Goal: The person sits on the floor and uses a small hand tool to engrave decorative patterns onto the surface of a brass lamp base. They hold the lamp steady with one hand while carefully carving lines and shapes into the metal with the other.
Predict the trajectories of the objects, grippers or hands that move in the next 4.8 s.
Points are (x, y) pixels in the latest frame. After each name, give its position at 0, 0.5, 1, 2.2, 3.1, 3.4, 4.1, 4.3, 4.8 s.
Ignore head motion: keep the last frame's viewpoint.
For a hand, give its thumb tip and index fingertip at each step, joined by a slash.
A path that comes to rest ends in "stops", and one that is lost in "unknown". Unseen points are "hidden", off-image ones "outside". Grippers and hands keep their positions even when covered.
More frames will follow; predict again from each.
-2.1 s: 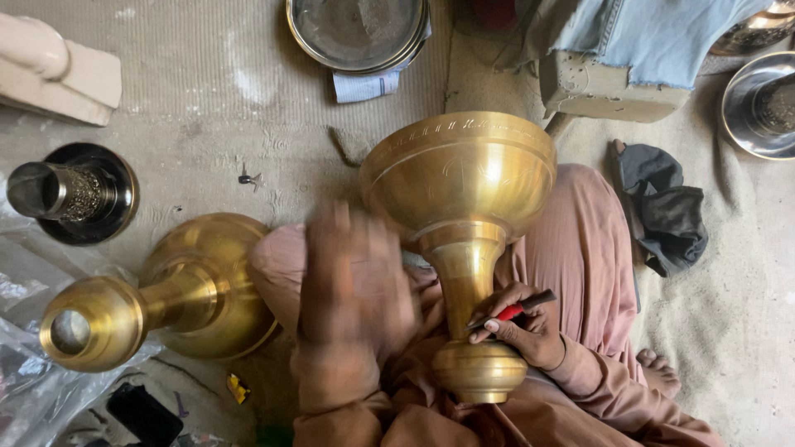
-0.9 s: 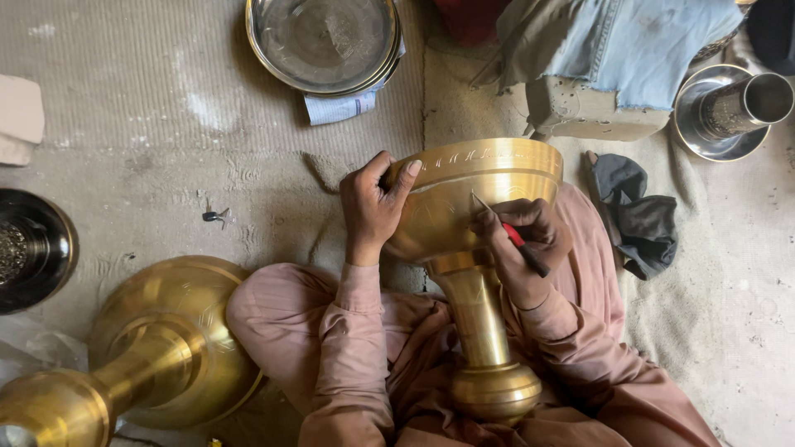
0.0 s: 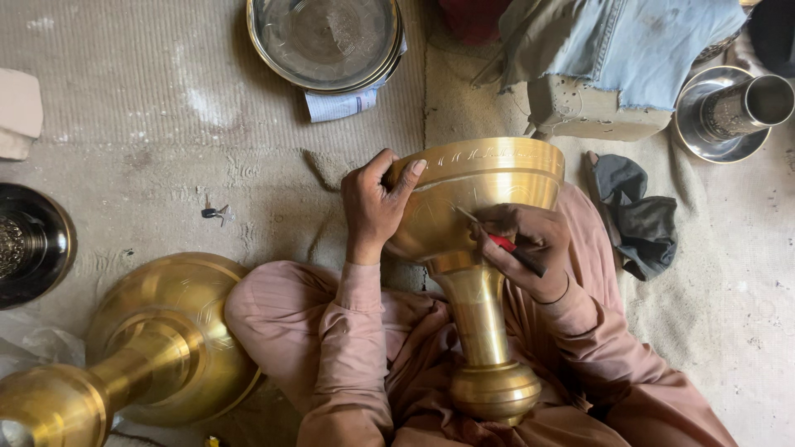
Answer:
red and black engraving tool: (502, 242) (540, 207) (522, 191) (533, 203) (530, 188) (533, 187) (557, 218) (532, 234) (518, 231)
right hand: (483, 236)/(496, 242) (517, 206)/(514, 201) (499, 198)/(502, 184) (510, 208)/(509, 195) (517, 196)/(508, 185) (516, 197)/(515, 188) (528, 219)/(534, 204) (505, 219)/(512, 217) (498, 210)/(507, 219)

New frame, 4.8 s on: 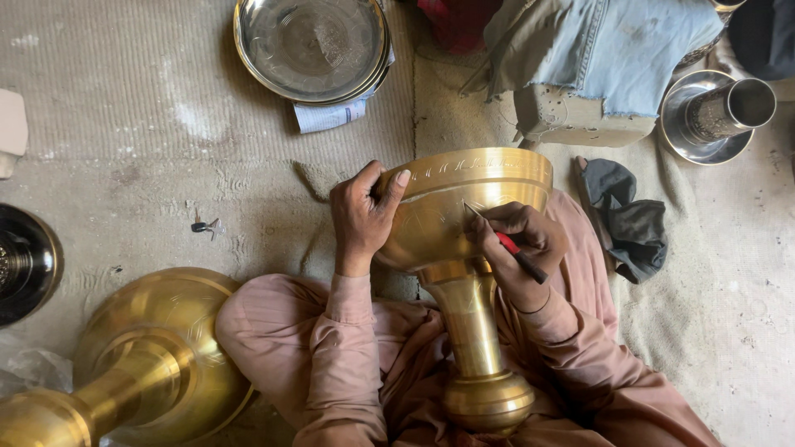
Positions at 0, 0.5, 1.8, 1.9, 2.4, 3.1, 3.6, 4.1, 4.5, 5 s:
red and black engraving tool: (506, 242) (501, 248) (512, 243) (511, 240) (506, 241) (537, 222) (508, 207) (512, 193) (533, 202) (514, 205)
left hand: (405, 172)/(381, 195) (406, 171)/(383, 196) (431, 195)/(413, 159) (429, 192)/(411, 159) (431, 191)/(414, 158) (428, 198)/(412, 161) (424, 195)/(406, 159) (426, 191)/(410, 157) (426, 193)/(410, 160) (422, 193)/(402, 160)
right hand: (485, 222)/(494, 231) (474, 232)/(484, 242) (489, 227)/(499, 232) (490, 219)/(497, 228) (482, 221)/(491, 234) (509, 220)/(514, 211) (490, 211)/(480, 199) (501, 203)/(486, 192) (513, 213)/(506, 203) (492, 210)/(492, 203)

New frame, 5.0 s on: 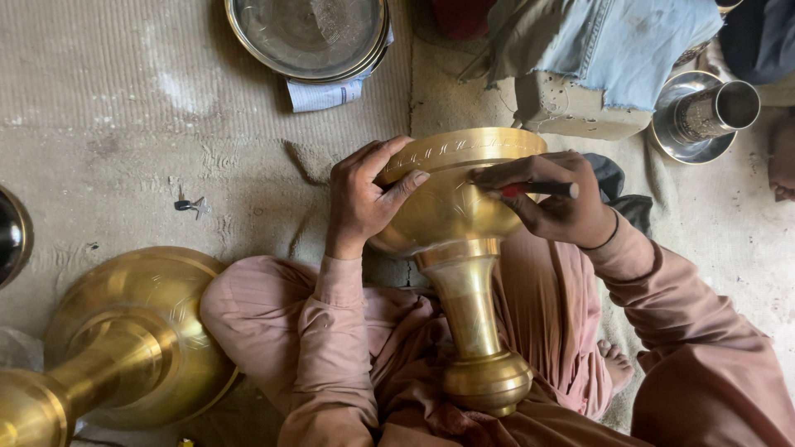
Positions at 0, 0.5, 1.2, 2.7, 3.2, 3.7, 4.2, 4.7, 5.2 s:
red and black engraving tool: (522, 189) (520, 219) (505, 218) (499, 225) (518, 211) (510, 184) (509, 172) (513, 175) (510, 167)
right hand: (499, 193)/(500, 185) (497, 205)/(508, 208) (482, 205)/(488, 209) (473, 213)/(490, 220) (493, 202)/(499, 197) (490, 190)/(486, 174) (493, 185)/(484, 171) stops

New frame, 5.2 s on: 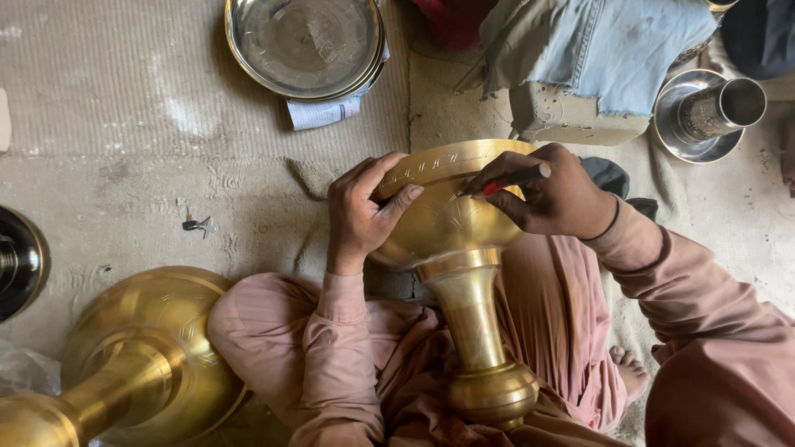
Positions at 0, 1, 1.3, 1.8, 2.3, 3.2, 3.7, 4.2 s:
red and black engraving tool: (499, 184) (510, 185) (515, 192) (525, 195) (502, 237) (501, 235) (492, 245) (486, 295)
right hand: (486, 200)/(476, 188) (499, 197)/(485, 189) (506, 205)/(489, 193) (514, 209)/(504, 202) (478, 225)/(487, 228) (477, 220)/(487, 229) (468, 235)/(489, 245) (462, 274)/(462, 271)

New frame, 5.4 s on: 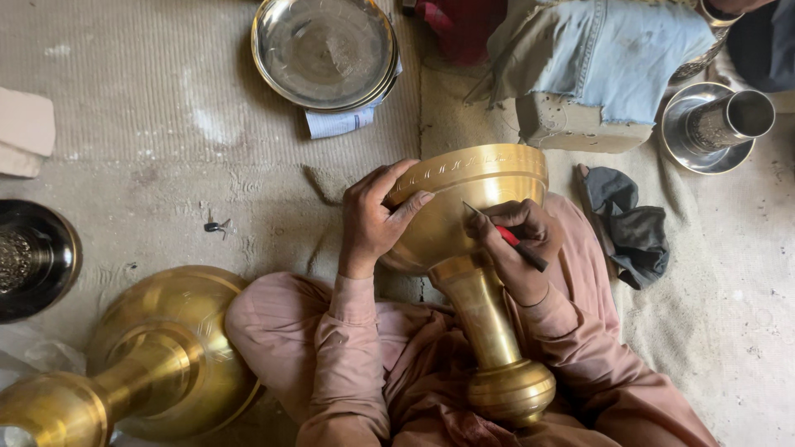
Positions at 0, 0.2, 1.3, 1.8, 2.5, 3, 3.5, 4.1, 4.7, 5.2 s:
brass lamp base: (462, 248) (459, 245) (460, 248) (441, 263) stops
red and black engraving tool: (506, 235) (504, 233) (492, 246) (508, 234) (481, 203) (494, 206) (498, 214) (487, 207) (500, 212) (500, 244)
left hand: (432, 192)/(415, 161) (429, 192)/(412, 159) (426, 192)/(411, 161) (416, 198)/(406, 164) (414, 192)/(404, 159) stops
right hand: (486, 219)/(496, 226) (483, 215)/(494, 223) (473, 236)/(480, 239) (482, 228)/(481, 221) (473, 212)/(461, 198) (484, 215)/(474, 207) (481, 214)/(470, 205) (474, 215)/(465, 205) (488, 222)/(476, 209) (475, 232)/(482, 229)

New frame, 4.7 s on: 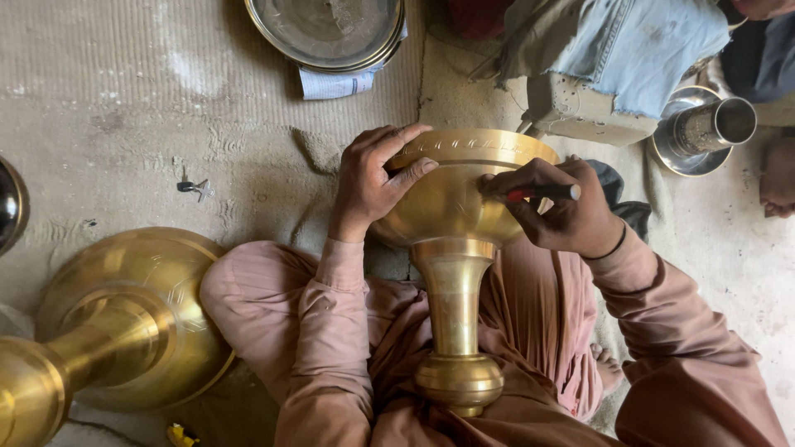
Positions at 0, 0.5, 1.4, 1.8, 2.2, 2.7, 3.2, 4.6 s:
brass lamp base: (455, 235) (455, 236) (455, 231) (452, 232) (452, 233) (455, 237) (466, 246) (490, 220)
red and black engraving tool: (525, 192) (519, 226) (493, 228) (489, 231) (484, 237) (483, 249) (461, 324) (584, 211)
left hand: (436, 164)/(425, 128) (435, 161)/(423, 126) (437, 160)/(424, 125) (435, 161)/(424, 126) (436, 161)/(424, 124) (436, 164)/(424, 128) (375, 189)/(364, 176) (451, 156)/(424, 142)
right hand: (511, 202)/(501, 188) (494, 211)/(502, 209) (479, 208)/(485, 216) (473, 210)/(484, 222) (465, 214)/(481, 228) (462, 235)/(474, 240) (449, 330)/(449, 320) (562, 184)/(569, 190)

